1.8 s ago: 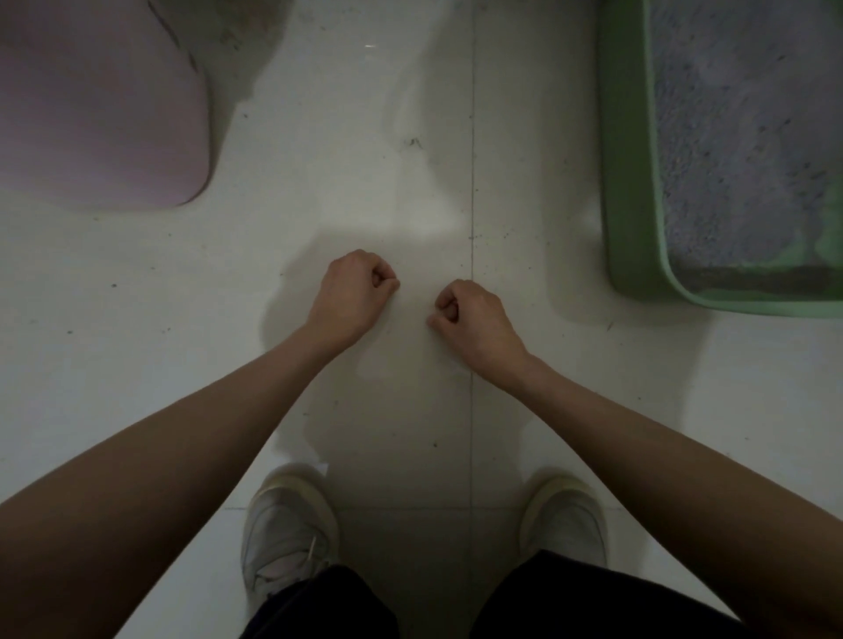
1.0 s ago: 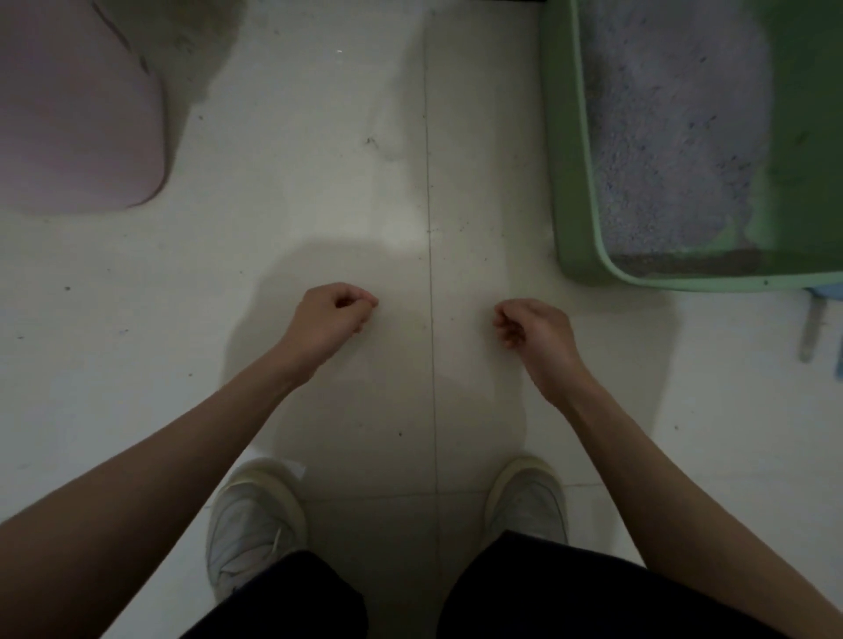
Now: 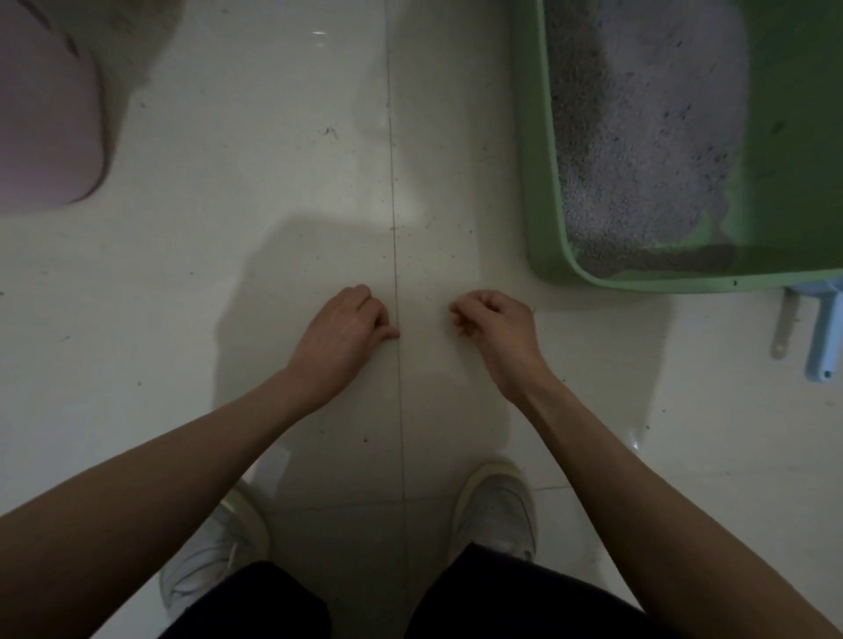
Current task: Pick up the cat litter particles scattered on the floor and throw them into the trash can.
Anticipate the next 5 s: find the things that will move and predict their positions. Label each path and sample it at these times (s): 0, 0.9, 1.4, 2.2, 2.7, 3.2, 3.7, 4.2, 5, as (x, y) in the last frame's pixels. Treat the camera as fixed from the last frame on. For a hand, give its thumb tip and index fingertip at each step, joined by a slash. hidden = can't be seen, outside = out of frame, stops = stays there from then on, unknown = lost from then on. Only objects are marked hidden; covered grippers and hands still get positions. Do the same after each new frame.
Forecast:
left hand: (392, 333)/(373, 330) (424, 294)/(421, 288) (428, 286)/(425, 285) (343, 251)/(339, 246) outside unknown
right hand: (457, 304)/(453, 307) (458, 273)/(457, 276) (474, 230)/(477, 227) (442, 249)/(433, 242) outside unknown

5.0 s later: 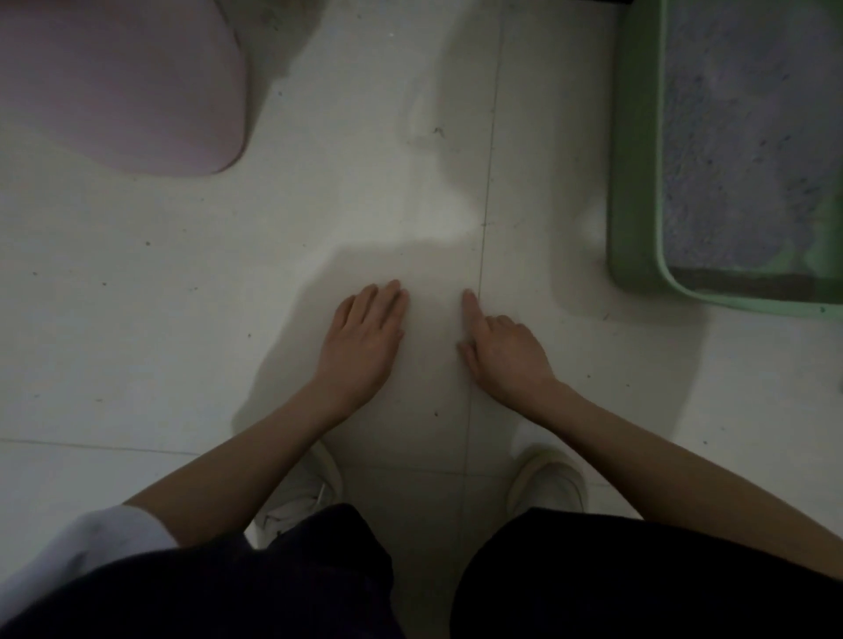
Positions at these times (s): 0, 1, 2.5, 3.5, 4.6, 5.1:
left hand: (395, 332)/(393, 305) (428, 281)/(421, 240) (476, 224)/(473, 223) (481, 202)/(479, 202) (459, 207)/(472, 208) (481, 140)/(487, 149)
right hand: (459, 337)/(468, 281) (463, 278)/(473, 229) (531, 221)/(525, 221) (517, 224)/(518, 230) (500, 225)/(499, 234) (567, 201)/(570, 183)

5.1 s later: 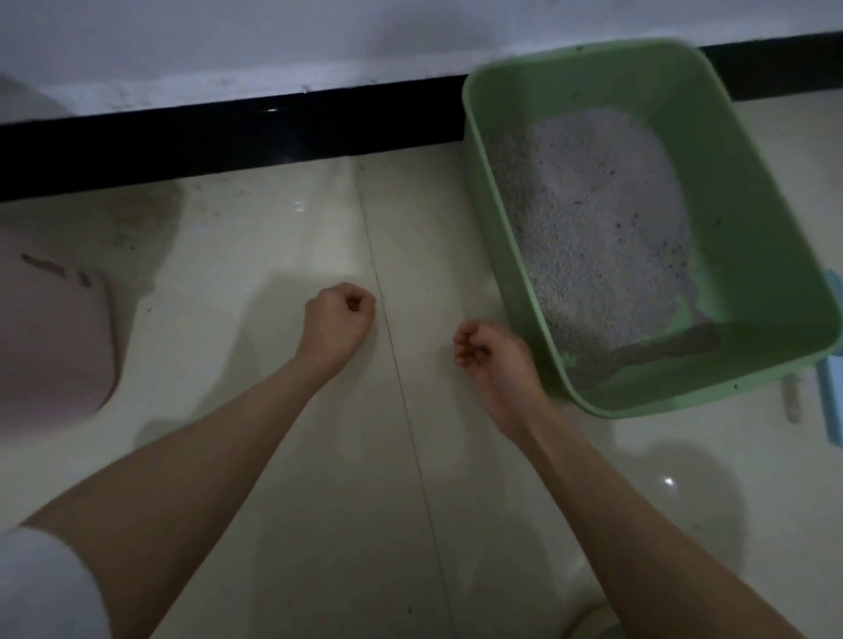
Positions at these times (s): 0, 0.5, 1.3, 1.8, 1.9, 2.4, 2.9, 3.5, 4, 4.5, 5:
left hand: (367, 299)/(377, 303) (370, 295)/(366, 280) (333, 243)/(339, 246) (316, 282)/(317, 283) (319, 286)/(316, 282) (336, 297)/(326, 287) (347, 249)/(350, 256) (370, 257)/(369, 255) (361, 263)/(355, 260) (391, 264)/(414, 258) (514, 289)/(537, 274)
right hand: (466, 339)/(461, 330) (419, 296)/(414, 296) (394, 279)/(387, 287) (397, 307)/(398, 311) (396, 320)/(397, 315) (395, 320)/(394, 326) (425, 301)/(425, 296) (455, 301)/(448, 299) (430, 285)/(428, 288) (452, 342)/(458, 331) (563, 390)/(546, 360)

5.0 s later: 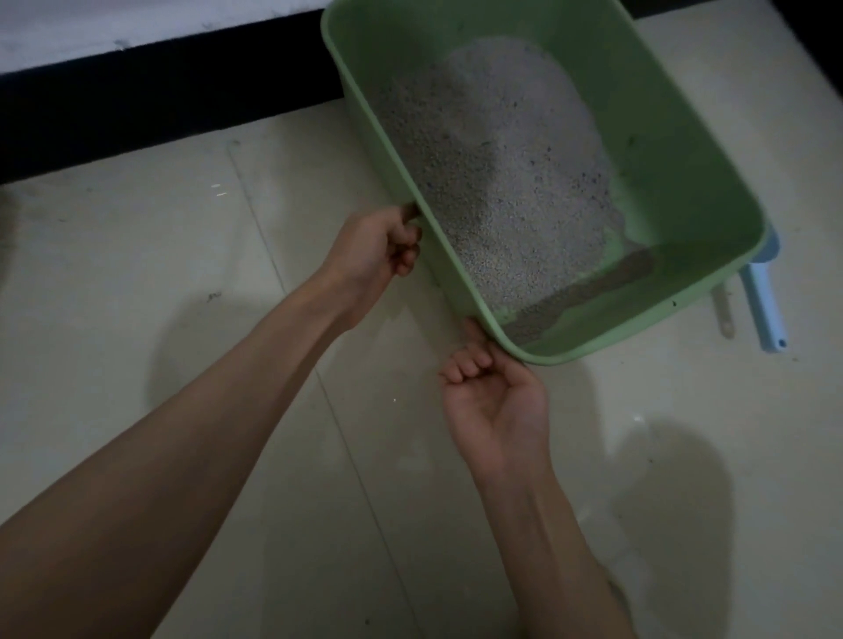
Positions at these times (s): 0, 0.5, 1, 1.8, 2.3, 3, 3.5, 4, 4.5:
green litter box: (537, 171) (592, 155) (560, 152) stops
bunch of gray cat litter particles: hidden (454, 249) (454, 249) (436, 262) (394, 335) stops
left hand: (410, 243)/(437, 222) (469, 203)/(471, 194) (359, 246)/(357, 234) (422, 227)/(427, 213) (296, 190)/(283, 165) (445, 304)/(447, 290) (303, 345)/(317, 282) (408, 367)/(382, 311) (388, 335)/(396, 327)
right hand: (479, 347)/(465, 318) (526, 311)/(517, 296) (468, 321)/(472, 304) (453, 298)/(479, 273) (384, 226)/(414, 199) (476, 311)/(484, 278) (376, 316)/(381, 283) (426, 350)/(429, 320) (435, 348)/(430, 324)

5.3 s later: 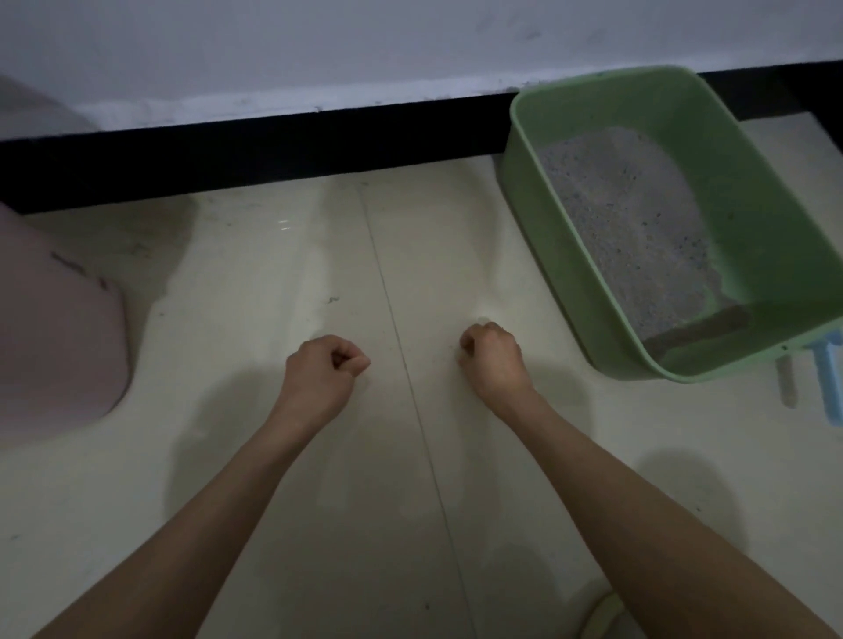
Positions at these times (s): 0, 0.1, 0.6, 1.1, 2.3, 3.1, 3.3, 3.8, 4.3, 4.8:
left hand: (364, 356)/(365, 360) (353, 361)/(354, 367) (307, 370)/(312, 373) unknown
right hand: (472, 351)/(468, 343) (475, 351)/(463, 346) (451, 355)/(441, 347) outside (490, 408)/(499, 386) (450, 408)/(453, 373) (460, 384)/(457, 360) (492, 360)/(492, 342) (466, 351)/(465, 353) (446, 312)/(441, 315)

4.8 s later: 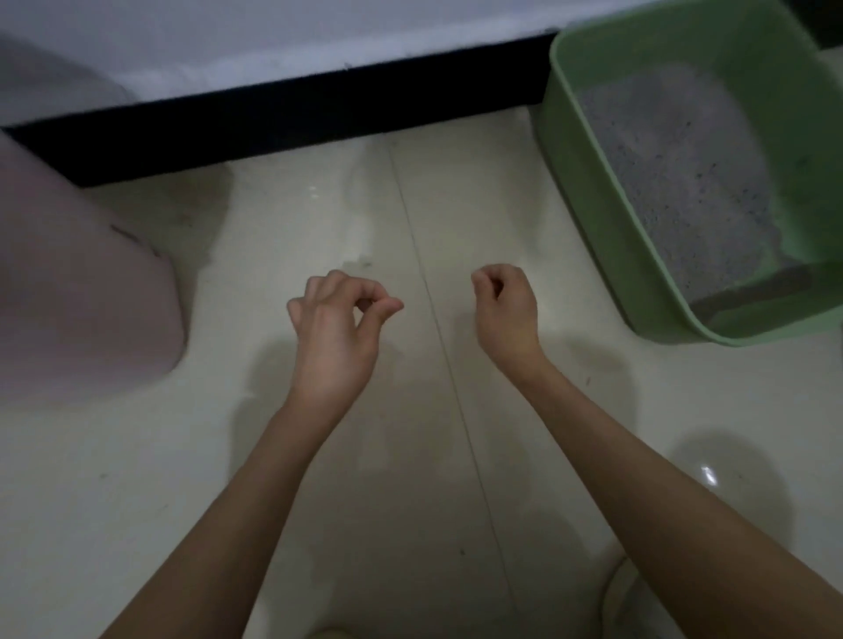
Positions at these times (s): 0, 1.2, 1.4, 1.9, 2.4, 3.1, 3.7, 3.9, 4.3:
left hand: (399, 295)/(392, 306) (332, 293)/(351, 277) (407, 345)/(410, 305) (466, 333)/(478, 301) (499, 301)/(492, 306) (445, 311)/(440, 318) (281, 240)/(279, 259) outside outside
right hand: (478, 272)/(472, 275) (370, 267)/(363, 267) (496, 332)/(500, 320) (503, 332)/(504, 305) (504, 313)/(505, 297) (491, 297)/(496, 307) (300, 166)/(301, 187) outside outside

